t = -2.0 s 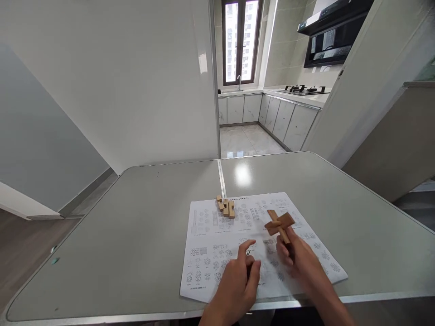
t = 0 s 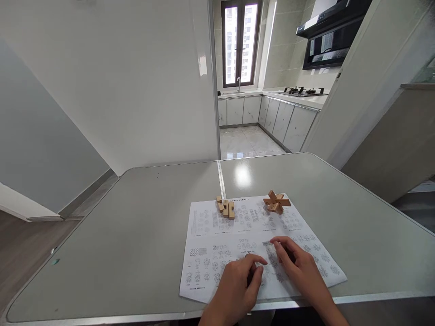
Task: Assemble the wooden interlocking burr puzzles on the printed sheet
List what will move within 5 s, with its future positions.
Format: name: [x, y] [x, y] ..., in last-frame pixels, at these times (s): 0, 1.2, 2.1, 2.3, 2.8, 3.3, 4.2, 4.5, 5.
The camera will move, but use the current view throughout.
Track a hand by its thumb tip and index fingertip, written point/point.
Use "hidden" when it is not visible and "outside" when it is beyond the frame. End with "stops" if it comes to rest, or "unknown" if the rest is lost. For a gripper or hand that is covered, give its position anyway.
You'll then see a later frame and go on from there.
light notched wooden puzzle piece: [231, 210] [231, 210] [231, 213] [230, 213] [230, 216] [232, 216] [235, 216] [237, 220] [239, 222]
light notched wooden puzzle piece: [226, 208] [226, 208] hidden hidden hidden hidden [231, 214] [231, 217] [233, 218]
light notched wooden puzzle piece: [220, 204] [220, 204] hidden hidden hidden hidden [231, 208] [232, 211] [234, 211]
left hand: [264, 269]/[269, 267] [234, 217]/[223, 197] [236, 216]/[237, 202] [235, 216]/[237, 202] [234, 217]/[239, 204] [234, 218]/[242, 207] [237, 221]/[235, 203] [240, 223]/[235, 206] [242, 225]/[236, 209]

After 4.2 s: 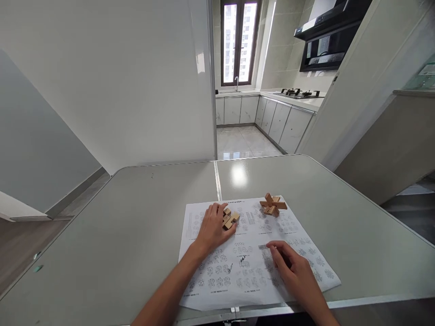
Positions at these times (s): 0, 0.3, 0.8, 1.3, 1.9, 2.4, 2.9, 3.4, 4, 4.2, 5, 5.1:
light notched wooden puzzle piece: [232, 220] [234, 224] [235, 225] [235, 226] [237, 229] [240, 236] [241, 236] [242, 236] [244, 242] [244, 242] [252, 242] [252, 241]
light notched wooden puzzle piece: [227, 217] [228, 220] [229, 222] [230, 222] [231, 228] [234, 232] [234, 233] [235, 234] [231, 240] [232, 241] [235, 245] [235, 245]
light notched wooden puzzle piece: [227, 211] [228, 214] [230, 214] hidden hidden hidden hidden [235, 228] [234, 230] [235, 230] [230, 238] [230, 239]
left hand: [233, 224]/[231, 207] [237, 227]/[232, 209] [238, 229]/[233, 212] [237, 230]/[236, 216] [241, 235]/[236, 220] [243, 240]/[237, 228] [244, 241]/[238, 228] [248, 244]/[240, 225] [226, 216]/[228, 220] [230, 218]/[226, 229] [225, 257]/[237, 221] [228, 256]/[237, 220]
right hand: [271, 249]/[267, 251] [271, 249]/[267, 252] [271, 249]/[268, 252] [271, 250]/[268, 251] [270, 250]/[267, 252] [272, 249]/[268, 251] [271, 249]/[268, 252] [271, 249]/[267, 251] [270, 249]/[267, 251] [264, 251]/[260, 243] [259, 248]/[254, 247] [258, 245]/[252, 242]

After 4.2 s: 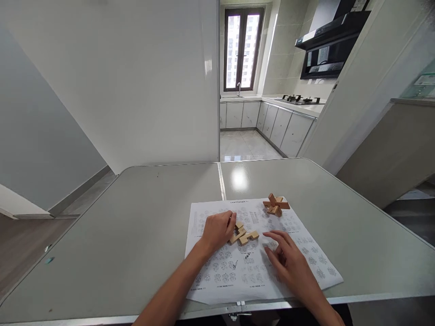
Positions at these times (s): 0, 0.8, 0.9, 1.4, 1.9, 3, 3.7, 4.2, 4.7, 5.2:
light notched wooden puzzle piece: [237, 236] [241, 238] [241, 238] [241, 238] [241, 238] [241, 238] [245, 227] [236, 221] [242, 220] [242, 220]
light notched wooden puzzle piece: [239, 226] [235, 233] [235, 234] [230, 224] [231, 224] [230, 220] [229, 219] stops
left hand: [235, 215]/[231, 226] [230, 252]/[242, 217] [233, 250]/[242, 216] [234, 237]/[234, 211] [235, 237]/[235, 213] [233, 232]/[233, 212] [231, 227]/[232, 210] [234, 229]/[230, 208] [233, 226]/[229, 205] [238, 227]/[228, 204]
right hand: [268, 246]/[264, 239] [263, 242]/[258, 242] [263, 239]/[256, 238] [258, 243]/[257, 234] [261, 241]/[256, 236] [259, 243]/[260, 239] [245, 238]/[246, 215] [231, 229]/[241, 214] [236, 224]/[248, 212] [240, 224]/[250, 208]

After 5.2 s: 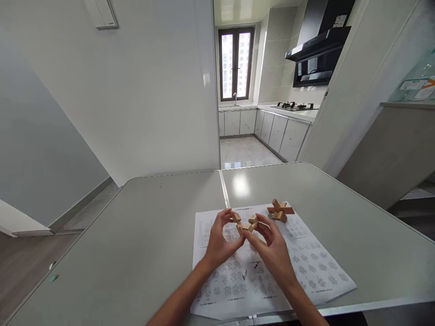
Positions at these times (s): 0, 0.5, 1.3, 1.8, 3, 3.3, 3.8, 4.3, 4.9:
light notched wooden puzzle piece: [261, 243] [261, 243] [261, 243] [261, 243] [257, 246] [253, 249] [248, 255] [248, 257] [249, 258]
light notched wooden puzzle piece: [250, 226] [245, 240] [241, 255] [238, 250] [247, 260] [248, 262] [249, 270] [248, 272] [249, 275]
light notched wooden puzzle piece: [238, 223] [236, 237] [250, 249] [249, 246] [255, 256] [256, 259] hidden hidden hidden
left hand: [246, 235]/[234, 211] [233, 240]/[247, 220] [235, 256]/[256, 233] [233, 250]/[251, 229] [243, 264]/[256, 233] [244, 266]/[256, 234] [243, 272]/[258, 238] [242, 283]/[259, 240] [244, 283]/[258, 247]
right hand: [248, 231]/[256, 215] [248, 257]/[245, 223] [245, 271]/[237, 237] [270, 251]/[267, 243] [266, 242]/[271, 255] [261, 246]/[265, 255] [254, 254]/[256, 264] [254, 260]/[260, 272] [255, 262]/[263, 275]

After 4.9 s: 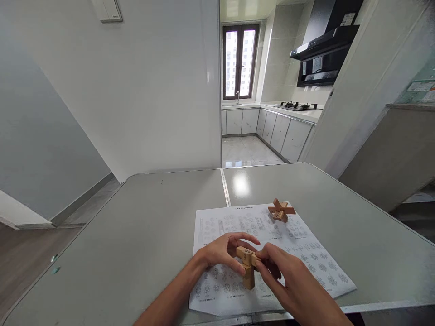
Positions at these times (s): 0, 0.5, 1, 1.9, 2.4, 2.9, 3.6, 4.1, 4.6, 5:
light notched wooden puzzle piece: [249, 256] [249, 255] [246, 251] [247, 253] [243, 246] [242, 244] [241, 247] [243, 251] [246, 255] [248, 256]
light notched wooden puzzle piece: [249, 273] [243, 271] [240, 269] [243, 270] [233, 261] [230, 260] [233, 260] [235, 263] [236, 264] [239, 268]
light notched wooden puzzle piece: hidden [256, 265] [238, 262] [240, 263] [233, 253] [229, 251] [232, 251] [234, 255] [237, 256] [239, 260]
left hand: [244, 281]/[258, 246] [238, 270]/[258, 242] [232, 265]/[258, 242] [237, 270]/[259, 244] [229, 254]/[254, 245] [223, 251]/[251, 245] [227, 251]/[257, 241] [230, 256]/[257, 241] [231, 256]/[260, 240] [232, 260]/[261, 243]
right hand: [256, 260]/[263, 274] [253, 274]/[251, 259] [249, 267]/[244, 254] [253, 266]/[244, 249] [251, 253]/[240, 243] [251, 250]/[242, 243] [250, 255]/[241, 248] [252, 259]/[243, 251] [249, 269]/[244, 252] [251, 266]/[245, 253]

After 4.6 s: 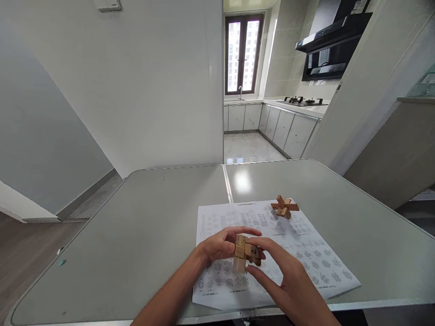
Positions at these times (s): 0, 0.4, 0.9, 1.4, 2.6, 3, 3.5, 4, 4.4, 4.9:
light notched wooden puzzle piece: [249, 250] [251, 251] [252, 248] [253, 234] [252, 232] [253, 232] [253, 233] [256, 240] [257, 243] [264, 243]
light notched wooden puzzle piece: [239, 259] [242, 263] [247, 261] [255, 247] [254, 247] [254, 244] [255, 246] [260, 255] [260, 254] [265, 252]
left hand: [234, 251]/[262, 236] [235, 255]/[264, 238] [241, 257]/[261, 234] [256, 253]/[255, 219] [248, 246]/[252, 217] [250, 248]/[253, 218] [251, 249]/[254, 219] [259, 263]/[259, 226] [263, 269]/[261, 228] [268, 258]/[272, 237]
right hand: [252, 264]/[247, 247] [254, 262]/[248, 248] [258, 261]/[252, 241] [271, 249]/[267, 234] [254, 247]/[246, 257] [255, 247]/[248, 261] [256, 247]/[251, 260] [266, 243]/[263, 242] [268, 247]/[264, 249] [271, 243]/[267, 240]

